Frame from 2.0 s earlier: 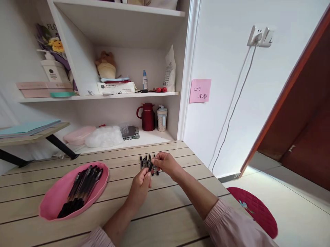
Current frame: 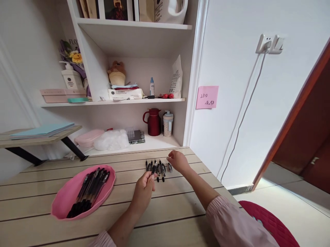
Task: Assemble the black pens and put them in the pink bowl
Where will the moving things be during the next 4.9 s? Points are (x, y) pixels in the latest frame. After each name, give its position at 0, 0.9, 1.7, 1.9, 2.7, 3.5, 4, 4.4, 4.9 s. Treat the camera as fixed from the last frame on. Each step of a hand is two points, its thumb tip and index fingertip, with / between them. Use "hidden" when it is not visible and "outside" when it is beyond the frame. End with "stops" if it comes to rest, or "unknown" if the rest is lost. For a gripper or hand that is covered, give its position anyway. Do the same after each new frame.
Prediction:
black pen barrel: (153, 172) (155, 173) (153, 173) (153, 172) (88, 182) hidden hidden hidden hidden
black pen barrel: (162, 170) (162, 170) (162, 170) (162, 170) (162, 170) (161, 168) (138, 165) (147, 172) (156, 174)
clear and black pen cap: (170, 167) (165, 155) (158, 163) (159, 162) hidden hidden hidden hidden hidden
left hand: (155, 176)/(157, 176) (156, 178)/(158, 179) (154, 178)/(157, 181) (153, 177)/(156, 179) (86, 182)/(87, 182) (151, 180)/(152, 178) (142, 170)/(144, 171) (149, 176)/(152, 178) (154, 181)/(158, 185)
right hand: (168, 159)/(168, 158) (162, 157)/(162, 156) (153, 167)/(154, 168) (154, 164)/(156, 168) (168, 163)/(169, 168) (164, 179)/(164, 182) (165, 173)/(167, 168) (169, 172)/(167, 167) (165, 160)/(167, 159)

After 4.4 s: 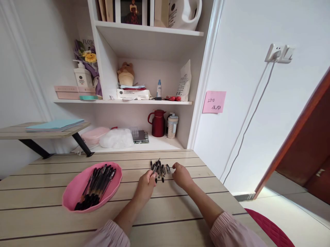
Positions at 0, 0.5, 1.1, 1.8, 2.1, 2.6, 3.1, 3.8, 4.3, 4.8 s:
black pen barrel: (154, 171) (162, 174) (164, 174) (163, 174) (163, 174) (163, 174) (163, 174) (156, 172) (161, 174) (160, 176)
clear and black pen cap: (168, 169) (168, 169) hidden hidden hidden hidden hidden (167, 168) (175, 157) (168, 162)
small silver pen tip: (172, 171) (172, 164) (171, 164) (169, 165) (168, 167) (168, 167) (168, 167) (160, 164) (166, 166) hidden
left hand: (155, 175)/(158, 178) (161, 180)/(164, 184) (161, 181)/(163, 185) (161, 180)/(164, 184) (161, 181)/(165, 184) (162, 180)/(164, 185) (161, 181)/(164, 185) (155, 178)/(158, 183) (159, 181)/(161, 186) (159, 181)/(161, 186)
right hand: (175, 173)/(172, 168) (172, 160)/(173, 159) (170, 169)/(168, 161) (169, 162)/(170, 165) (169, 163)/(169, 167) (168, 164)/(168, 167) (168, 164)/(168, 167) (168, 169)/(169, 164) (172, 158)/(174, 159) (166, 163)/(166, 163)

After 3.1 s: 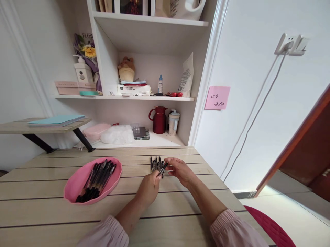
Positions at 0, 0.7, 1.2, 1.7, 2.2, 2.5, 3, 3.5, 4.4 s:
black pen barrel: (162, 170) (156, 168) (160, 169) (159, 172) (159, 171) (159, 171) (125, 158) (99, 168) hidden
black pen barrel: (161, 168) (161, 168) (161, 168) (161, 168) (161, 168) (161, 168) (161, 168) (161, 168) (137, 171)
clear and black pen cap: hidden (166, 164) (175, 153) (168, 159) (166, 161) (165, 162) (130, 152) hidden hidden
small silver pen tip: (168, 163) (159, 160) (166, 162) hidden hidden hidden hidden hidden hidden
left hand: (160, 177)/(163, 181) (155, 174)/(157, 179) (158, 177)/(160, 181) (158, 177)/(160, 182) (158, 177)/(161, 181) (158, 177)/(160, 180) (120, 167)/(123, 168) (104, 169)/(99, 166) (140, 169)/(142, 169)
right hand: (168, 160)/(167, 163) (167, 165)/(169, 160) (172, 155)/(174, 155) (165, 160)/(166, 160) (162, 163)/(162, 164) (161, 163)/(162, 165) (167, 160)/(168, 162) (167, 168)/(170, 172) (147, 182)/(149, 186)

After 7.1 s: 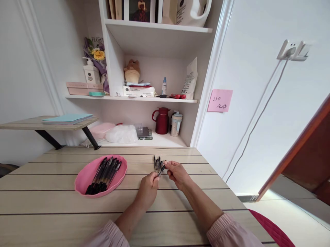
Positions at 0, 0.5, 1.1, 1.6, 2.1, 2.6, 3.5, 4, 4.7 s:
black pen barrel: (159, 172) (160, 171) (160, 172) (159, 172) (155, 169) (159, 171) (160, 174) (156, 171) (106, 166)
clear and black pen cap: hidden hidden hidden hidden (167, 163) (176, 157) (166, 166) (163, 163) hidden
left hand: (159, 178)/(161, 182) (158, 178)/(160, 183) (158, 179)/(160, 184) (157, 178)/(159, 182) (153, 176)/(155, 181) (156, 180)/(159, 184) (156, 181)/(159, 185) (152, 176)/(155, 176) (107, 167)/(106, 169)
right hand: (165, 161)/(166, 166) (165, 163)/(166, 165) (165, 162)/(166, 165) (166, 162)/(166, 165) (168, 166)/(168, 162) (175, 157)/(175, 156) (163, 166)/(162, 167) (165, 165)/(162, 168) (168, 166)/(168, 169)

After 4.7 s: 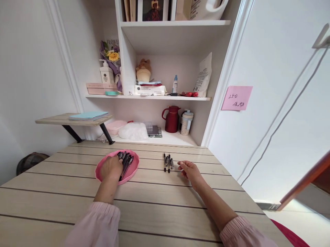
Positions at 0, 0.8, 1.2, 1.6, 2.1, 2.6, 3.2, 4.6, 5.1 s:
black pen barrel: (169, 163) (169, 163) (169, 160) (155, 164) (152, 162) (165, 167) (171, 166) stops
small silver pen tip: hidden hidden hidden (172, 167) (175, 167) (178, 166) (174, 159) stops
left hand: (121, 160)/(120, 162) (160, 179)/(164, 181) (160, 179)/(163, 182) (158, 167)/(161, 169) (157, 168)/(158, 171) (165, 174)/(166, 178) (167, 176)/(169, 181) stops
right hand: (179, 162)/(178, 165) (173, 163)/(175, 165) (171, 170)/(172, 170) (162, 178)/(161, 182) (174, 164)/(176, 167) (179, 166)/(178, 166) (175, 157)/(175, 158) (174, 159)/(174, 157) (175, 158)/(175, 162)

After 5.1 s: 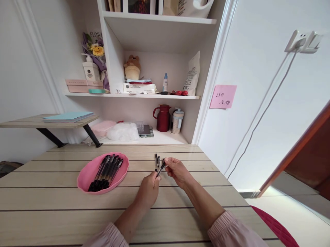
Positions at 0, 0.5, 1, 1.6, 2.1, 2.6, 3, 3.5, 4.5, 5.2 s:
black pen barrel: (160, 170) (161, 170) (160, 170) (160, 170) (155, 167) (158, 168) (159, 169) (158, 169) (110, 158) (111, 170)
clear and black pen cap: hidden hidden hidden hidden (163, 164) (172, 153) (166, 158) (163, 162) (114, 151) hidden
small silver pen tip: (165, 161) (166, 161) (166, 161) (165, 162) (158, 159) (164, 160) hidden hidden hidden hidden
left hand: (159, 178)/(160, 184) (160, 178)/(161, 184) (159, 178)/(159, 184) (158, 178)/(159, 183) (153, 175)/(153, 181) (155, 177)/(155, 183) (155, 178)/(156, 184) (156, 178)/(158, 182) (111, 166)/(112, 169) (139, 173)/(142, 173)
right hand: (165, 159)/(166, 163) (166, 162)/(166, 161) (165, 162)/(165, 162) (166, 162)/(166, 164) (164, 160)/(165, 158) (170, 154)/(169, 154) (163, 161)/(163, 159) (159, 166)/(161, 166) (161, 163)/(161, 166) (166, 164)/(167, 169)

